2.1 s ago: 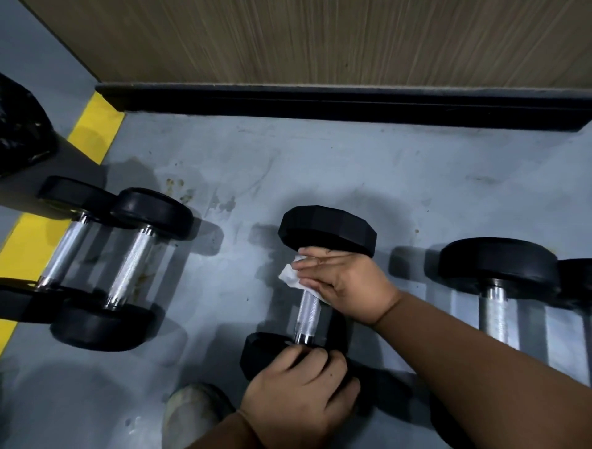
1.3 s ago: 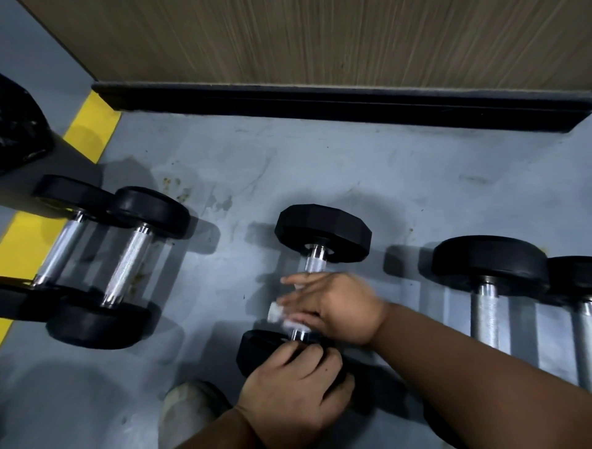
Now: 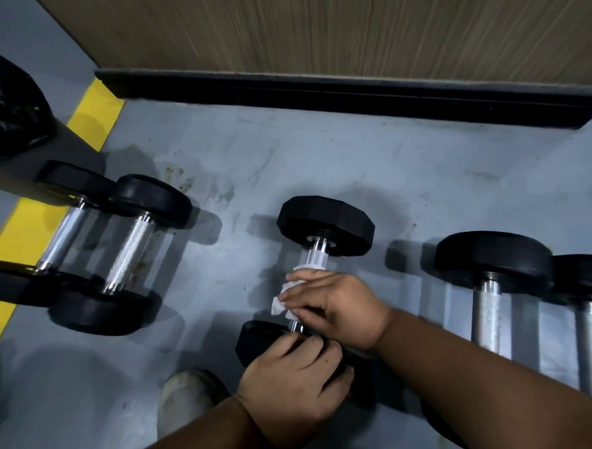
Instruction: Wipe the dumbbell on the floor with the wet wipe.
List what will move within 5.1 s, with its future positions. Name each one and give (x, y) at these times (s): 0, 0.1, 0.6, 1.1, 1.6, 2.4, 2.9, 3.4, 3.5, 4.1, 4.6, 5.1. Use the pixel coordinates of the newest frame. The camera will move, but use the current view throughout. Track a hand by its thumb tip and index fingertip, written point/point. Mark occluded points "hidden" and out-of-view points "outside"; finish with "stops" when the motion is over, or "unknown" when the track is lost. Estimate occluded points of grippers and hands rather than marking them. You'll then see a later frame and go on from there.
white wet wipe: (292, 296) (289, 279) (291, 268) (292, 269) (296, 269) (293, 308) (295, 274) (294, 271) (299, 273) (291, 293) (303, 304) (318, 270)
black dumbbell with faceted heads: (307, 289) (308, 288) (307, 289) (307, 288) (308, 289) (308, 288) (309, 289) (308, 288) (308, 288) (311, 286) (319, 287) (335, 292)
left hand: (338, 367)/(343, 359) (340, 369)/(344, 360) (337, 368)/(342, 361) (340, 372)/(346, 364) (340, 378)/(344, 377) (342, 375)/(345, 378) (339, 375)/(344, 377) (338, 371)/(339, 374) (336, 370)/(339, 373) (322, 392)/(317, 336) (343, 399)/(339, 344) (350, 363)/(348, 336)
right hand: (293, 304)/(284, 298) (298, 279)/(289, 273) (297, 276)/(288, 269) (302, 272)/(293, 268) (309, 277)/(293, 270) (298, 297)/(285, 296) (300, 277)/(285, 272) (297, 274)/(285, 271) (299, 275)/(285, 271) (299, 289)/(284, 285) (305, 289)/(290, 287) (323, 278)/(313, 277)

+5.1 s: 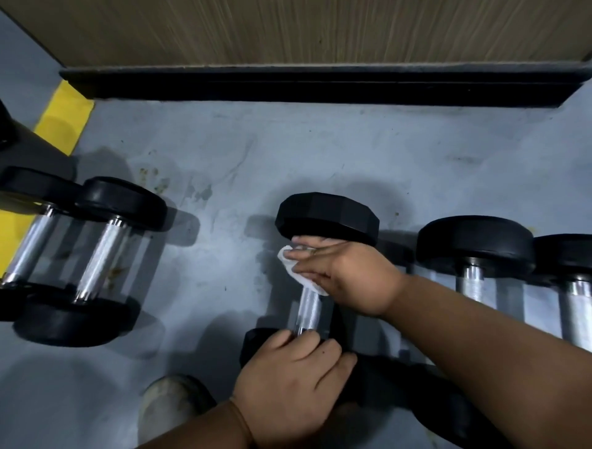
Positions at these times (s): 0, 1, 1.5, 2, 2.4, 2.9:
white wet wipe: (297, 267) (293, 318) (291, 321) (296, 324) stops
left hand: (331, 361)/(327, 333) (338, 364)/(331, 336) (333, 362)/(331, 336) (332, 364)/(334, 339) (332, 359)/(332, 334) (348, 372)/(342, 347)
right hand: (302, 274)/(292, 274) (295, 315)/(285, 312) (294, 319)/(281, 315) (294, 319)/(280, 314) (292, 321)/(281, 320) (295, 304)/(282, 300)

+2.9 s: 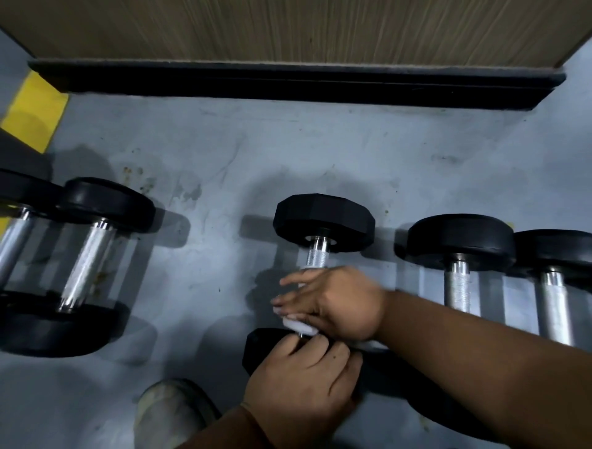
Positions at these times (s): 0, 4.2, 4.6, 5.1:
white wet wipe: (297, 321) hidden (291, 271) (289, 276)

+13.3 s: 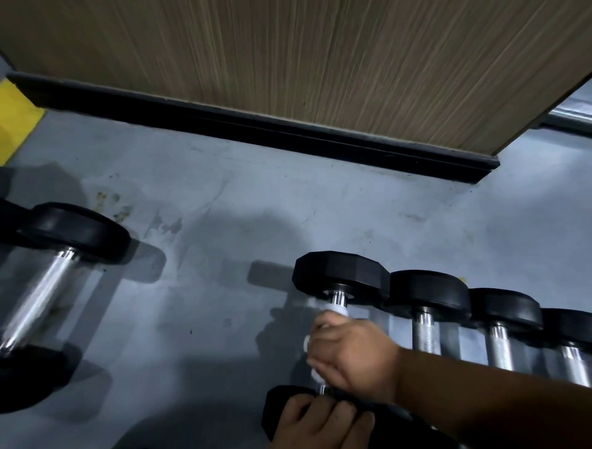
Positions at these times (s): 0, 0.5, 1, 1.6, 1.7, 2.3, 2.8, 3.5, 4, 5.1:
white wet wipe: hidden (320, 338) (311, 352) (307, 331) (305, 335) (189, 324) outside outside outside (12, 308)
black dumbbell with faceted heads: hidden (331, 344) (331, 345) (329, 346) (326, 350) (311, 355) (311, 355) (311, 355) hidden hidden
black dumbbell with round heads: (38, 302) (38, 302) (38, 302) (38, 302) (38, 302) (38, 302) (38, 302) (34, 296) (73, 299) (77, 294)

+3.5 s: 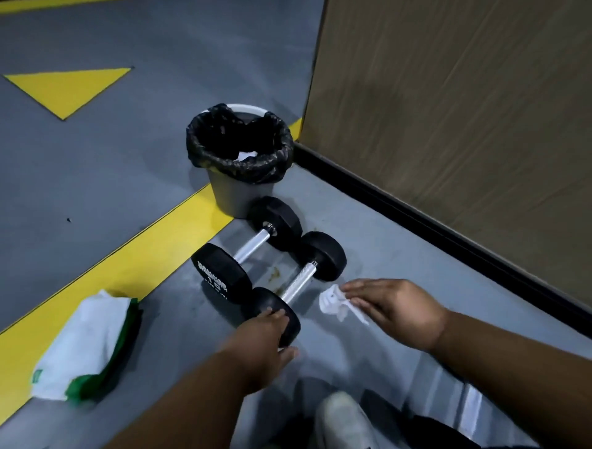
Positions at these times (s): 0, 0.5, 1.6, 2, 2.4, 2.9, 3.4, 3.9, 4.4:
white wet wipe: (339, 303) (288, 283) (281, 284) (280, 285) (280, 286) (280, 285) (289, 282) (295, 274) (296, 276)
black dumbbell with round heads: (299, 283) (295, 292) (296, 290) (297, 290) (297, 290) (297, 292) (299, 294) stops
left hand: (297, 344)/(289, 304) (299, 321)/(276, 285) (300, 321)/(285, 299) (300, 321)/(286, 301) (301, 321)/(286, 301) (300, 324)/(287, 302) (302, 326)/(289, 308) stops
right hand: (350, 297)/(338, 291) (292, 286)/(282, 279) (283, 297)/(273, 293) (285, 301)/(273, 292) (284, 302)/(272, 293) (288, 297)/(277, 288) (294, 288)/(286, 283) (302, 279)/(294, 275) (298, 287)/(289, 281)

